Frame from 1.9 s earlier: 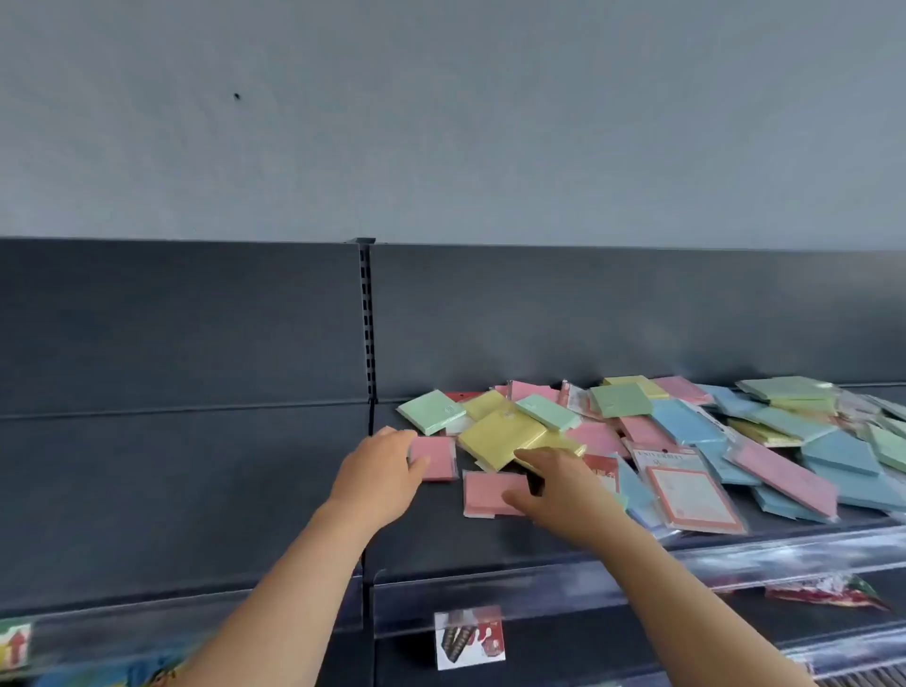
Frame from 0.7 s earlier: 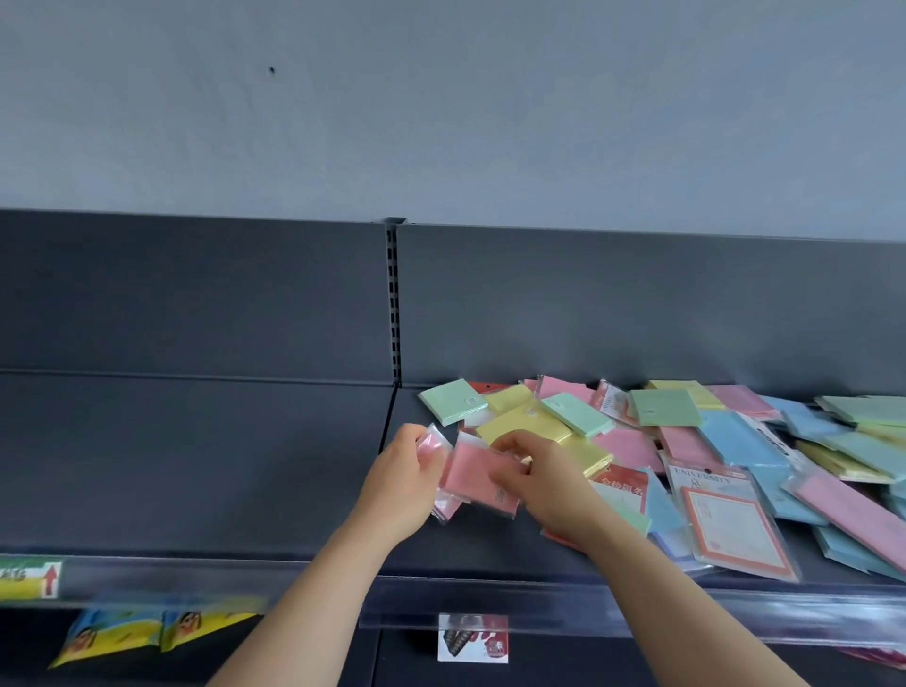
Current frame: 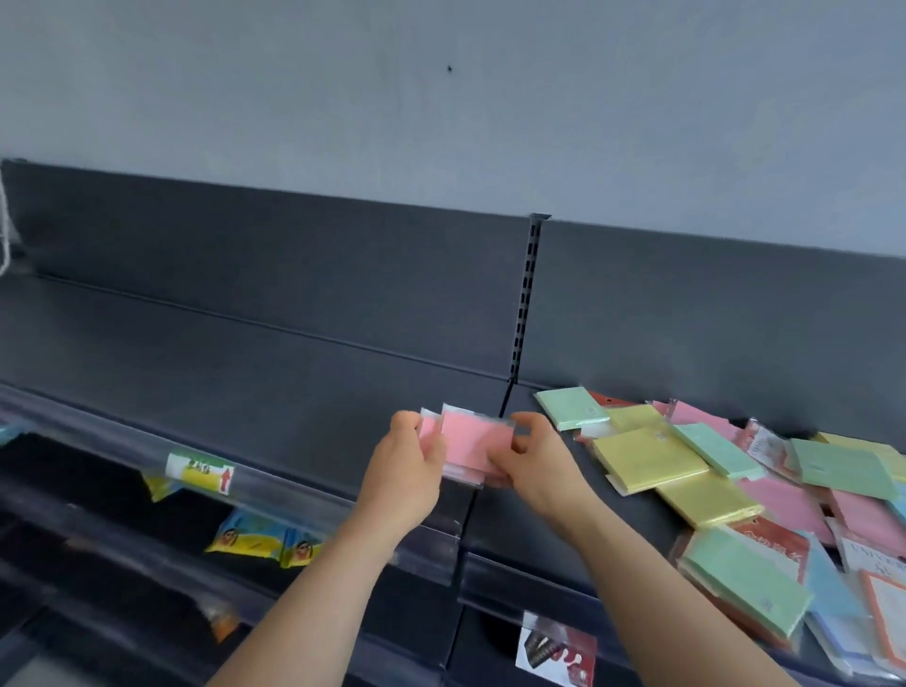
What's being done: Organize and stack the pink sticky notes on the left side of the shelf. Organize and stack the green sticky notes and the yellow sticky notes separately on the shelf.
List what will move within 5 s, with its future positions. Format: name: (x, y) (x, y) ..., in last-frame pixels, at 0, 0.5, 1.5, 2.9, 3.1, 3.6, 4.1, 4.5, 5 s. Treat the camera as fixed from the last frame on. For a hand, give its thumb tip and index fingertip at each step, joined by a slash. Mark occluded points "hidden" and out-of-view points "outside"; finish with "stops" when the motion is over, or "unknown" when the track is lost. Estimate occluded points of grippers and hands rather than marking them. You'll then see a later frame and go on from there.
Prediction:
small pink sticky note pack: (433, 439) (190, 390) (44, 328) hidden (18, 309) stops
small pink sticky note pack: (474, 441) (236, 392) (78, 323) hidden (45, 306) stops
left hand: (434, 428)/(424, 422) (197, 378)/(199, 379) (44, 316)/(45, 319) (41, 279)/(56, 280) (66, 285)/(87, 281) (151, 321)/(173, 321) (298, 392)/(325, 380) (434, 414)/(445, 410) (553, 403)/(560, 398)
right hand: (493, 451)/(504, 424) (263, 401)/(272, 409) (102, 323)/(108, 313) (77, 295)/(103, 290) (103, 306)/(129, 306) (192, 344)/(218, 345) (346, 437)/(378, 438) (490, 468)/(513, 475) (616, 462)/(637, 444)

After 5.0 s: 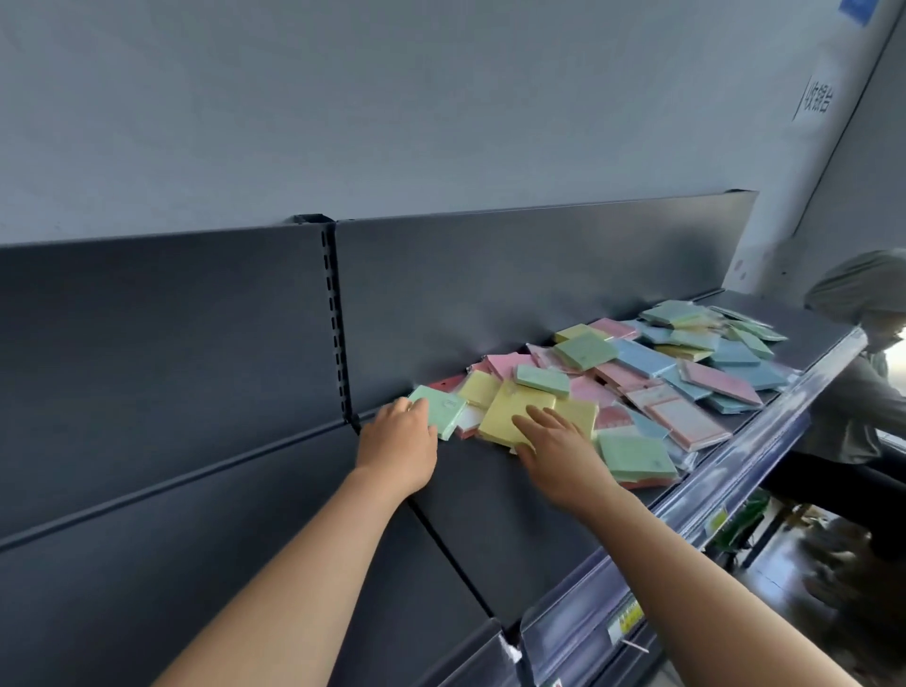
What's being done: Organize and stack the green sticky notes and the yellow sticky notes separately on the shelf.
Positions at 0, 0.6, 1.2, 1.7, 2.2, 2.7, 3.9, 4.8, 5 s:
green sticky note pack: (437, 409) (448, 432) (442, 464) (366, 497) (72, 651) hidden hidden hidden hidden
yellow sticky note pack: (515, 414) (514, 433) (494, 439) (434, 441) (231, 518) outside outside outside outside
left hand: (429, 420)/(421, 410) (451, 431)/(411, 426) (464, 476)/(414, 458) (342, 509)/(325, 495) outside unknown
right hand: (516, 437)/(510, 411) (515, 453)/(538, 413) (516, 474)/(518, 422) (481, 430)/(492, 436) (294, 496)/(314, 501) outside unknown

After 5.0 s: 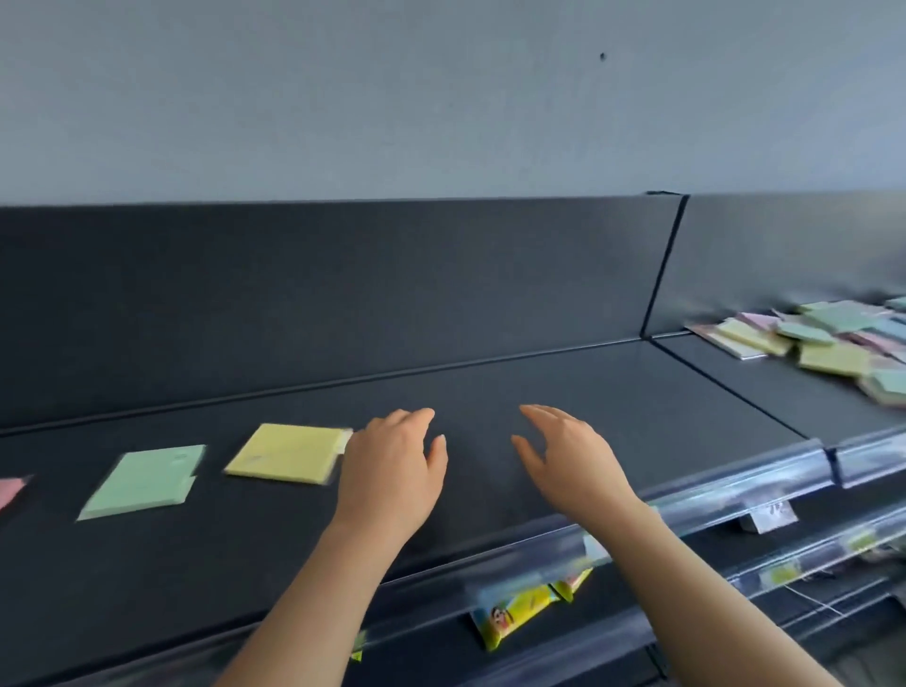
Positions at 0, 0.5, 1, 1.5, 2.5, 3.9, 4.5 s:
yellow sticky note pack: (753, 336) (753, 336) (753, 336) (769, 331) (741, 347) (447, 444) (276, 451)
yellow sticky note pack: (835, 357) (835, 357) (835, 357) (828, 355) (809, 338) (487, 426) (329, 437)
left hand: (442, 424)/(434, 398) (723, 408)/(701, 389) (772, 356)/(752, 343) (760, 332)/(731, 328) (728, 343)/(722, 346) (473, 440)/(440, 456) (294, 455)/(279, 469)
right hand: (515, 427)/(520, 394) (797, 424)/(786, 396) (849, 379)/(840, 364) (834, 365)/(851, 354) (822, 363)/(813, 316) (516, 414)/(503, 399) (356, 431)/(355, 427)

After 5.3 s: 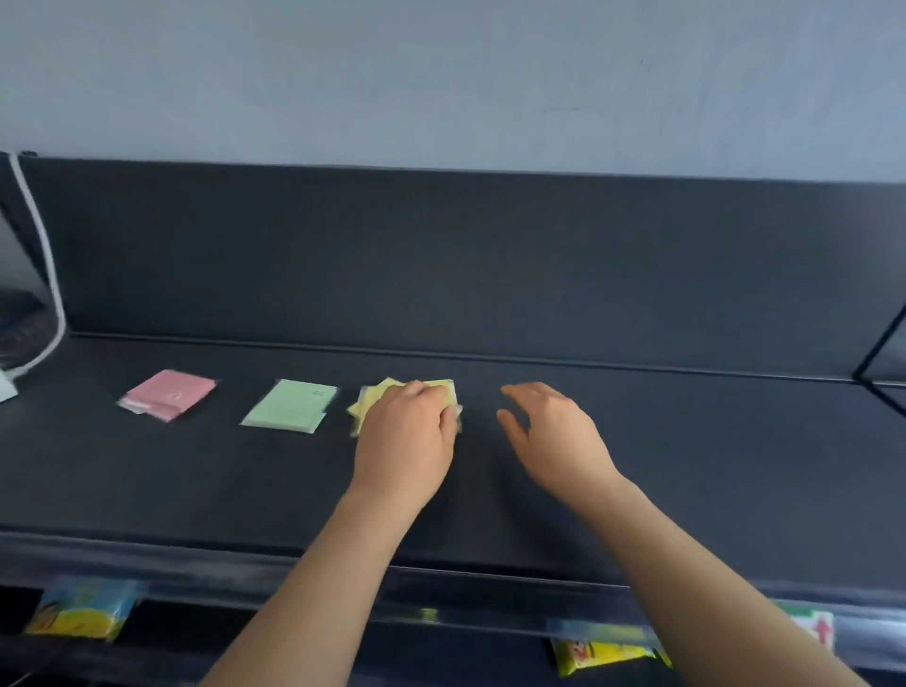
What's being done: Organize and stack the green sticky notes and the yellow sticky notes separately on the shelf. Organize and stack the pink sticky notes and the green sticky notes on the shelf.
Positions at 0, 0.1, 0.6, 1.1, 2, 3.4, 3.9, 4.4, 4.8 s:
left hand: (446, 399)/(442, 404) (488, 406)/(479, 407) (746, 448)/(727, 424) outside outside outside outside outside outside
right hand: (503, 407)/(504, 385) (540, 419)/(543, 409) (804, 476)/(793, 453) outside outside outside outside outside outside

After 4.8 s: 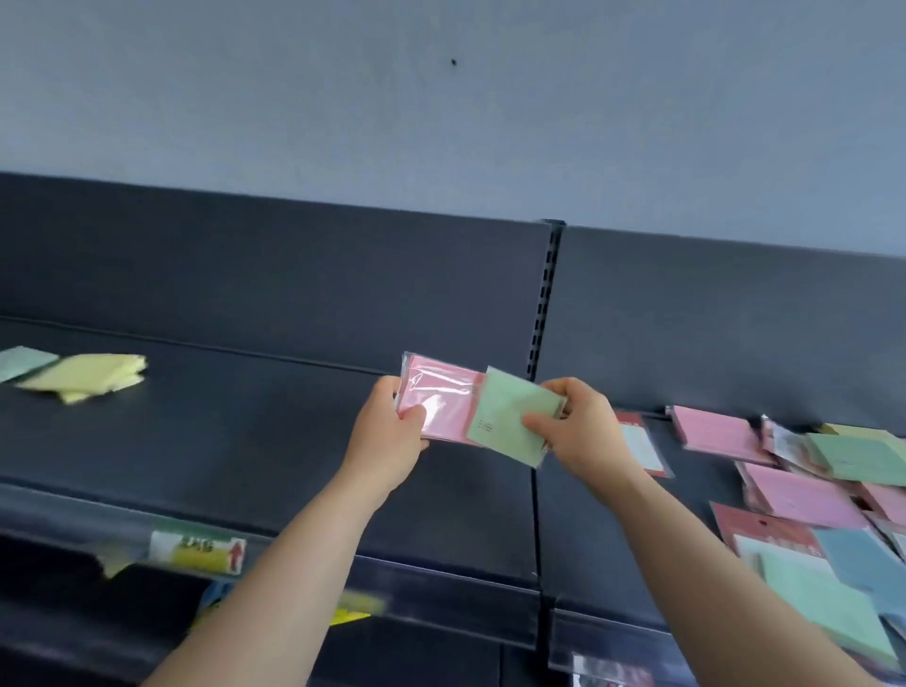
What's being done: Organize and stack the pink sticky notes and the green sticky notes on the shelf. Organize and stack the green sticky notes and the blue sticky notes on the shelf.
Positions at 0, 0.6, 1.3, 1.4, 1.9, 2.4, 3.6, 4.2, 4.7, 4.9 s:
large pink sticky note pack: (440, 398) (36, 397) outside outside outside outside outside stops
green sticky note pack: (514, 416) (130, 393) (5, 344) outside outside outside outside stops
left hand: (414, 404)/(420, 387) (4, 404)/(18, 375) outside outside outside outside (53, 374)/(83, 367) (297, 461)/(331, 435) (534, 497)/(539, 486) (618, 502)/(611, 493)
right hand: (528, 415)/(535, 395) (179, 391)/(185, 373) (45, 339)/(53, 325) (36, 335)/(49, 321) (16, 342)/(41, 330) outside/(45, 361) (109, 396)/(144, 396) (366, 521)/(390, 524) (631, 588)/(649, 589) (739, 585)/(750, 584)

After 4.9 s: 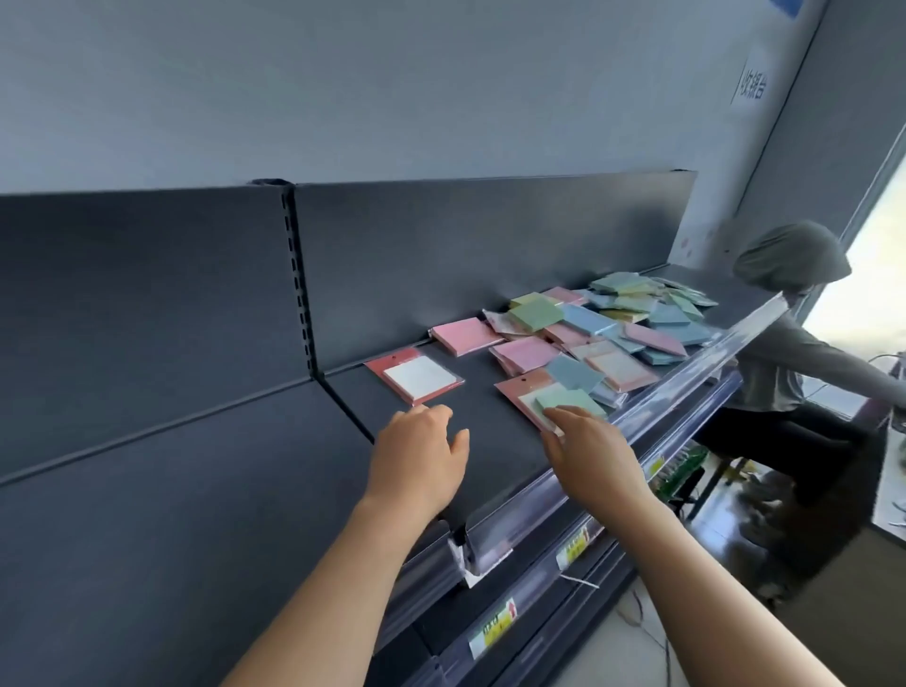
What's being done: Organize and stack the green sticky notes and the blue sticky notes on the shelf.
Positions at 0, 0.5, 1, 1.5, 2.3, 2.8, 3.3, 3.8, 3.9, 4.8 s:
green sticky note pack: (569, 404) (554, 409) (521, 413) (530, 410) (486, 394) (404, 401) outside hidden hidden hidden
blue sticky note pack: (573, 373) (573, 373) (569, 376) (570, 379) (552, 372) (473, 378) (182, 493) outside outside outside
red and white note card pack: (542, 401) (546, 401) (516, 400) (535, 397) (511, 400) (511, 400) (511, 400) hidden hidden hidden
left hand: (463, 423)/(448, 420) (532, 398)/(515, 385) (511, 408)/(483, 406) (548, 414)/(501, 420) (487, 401)/(464, 389) (398, 410)/(383, 396) outside unknown
right hand: (547, 427)/(545, 423) (567, 398)/(559, 398) (575, 380)/(582, 357) (575, 383)/(571, 360) (564, 375)/(558, 361) (488, 383)/(486, 340) (229, 488)/(189, 477) outside outside outside

